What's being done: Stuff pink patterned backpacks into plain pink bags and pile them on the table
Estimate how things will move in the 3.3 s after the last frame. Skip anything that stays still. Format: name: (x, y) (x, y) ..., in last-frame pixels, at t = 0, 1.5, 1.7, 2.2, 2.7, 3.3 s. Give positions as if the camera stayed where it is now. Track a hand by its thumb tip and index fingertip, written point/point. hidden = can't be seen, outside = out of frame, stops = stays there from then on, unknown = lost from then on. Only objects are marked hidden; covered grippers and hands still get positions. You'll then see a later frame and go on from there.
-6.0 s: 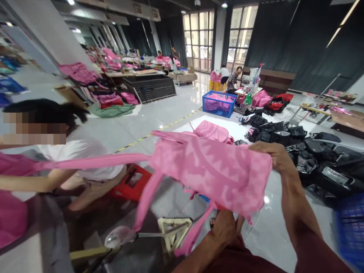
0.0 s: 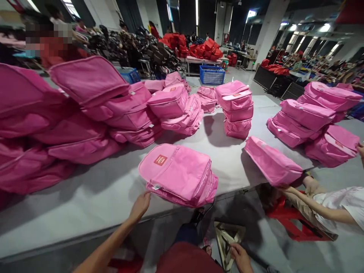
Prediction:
plain pink bag: (176, 173) (199, 184) (195, 183) (189, 180) (188, 185) (170, 190)
left hand: (150, 192)/(154, 192) (192, 194)/(193, 189) (183, 185)/(186, 186) (175, 200)/(178, 183) (175, 193)/(175, 179) (154, 179)/(151, 172)

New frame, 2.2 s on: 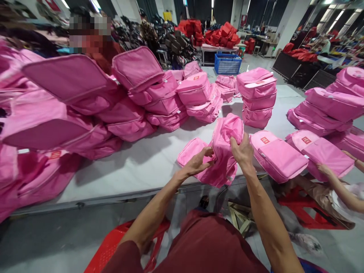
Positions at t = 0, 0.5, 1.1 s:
plain pink bag: (223, 150) (221, 155) (209, 156)
left hand: (212, 164)/(214, 152) (209, 161)/(209, 151) (195, 147)/(191, 142)
right hand: (232, 138)/(240, 134) (232, 140)/(237, 136) (227, 151)/(230, 141)

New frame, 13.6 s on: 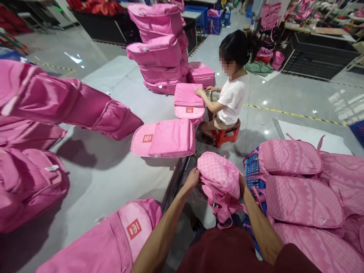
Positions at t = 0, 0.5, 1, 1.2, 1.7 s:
pink patterned backpack: (220, 180) (221, 189) (222, 197) (223, 196) (220, 194)

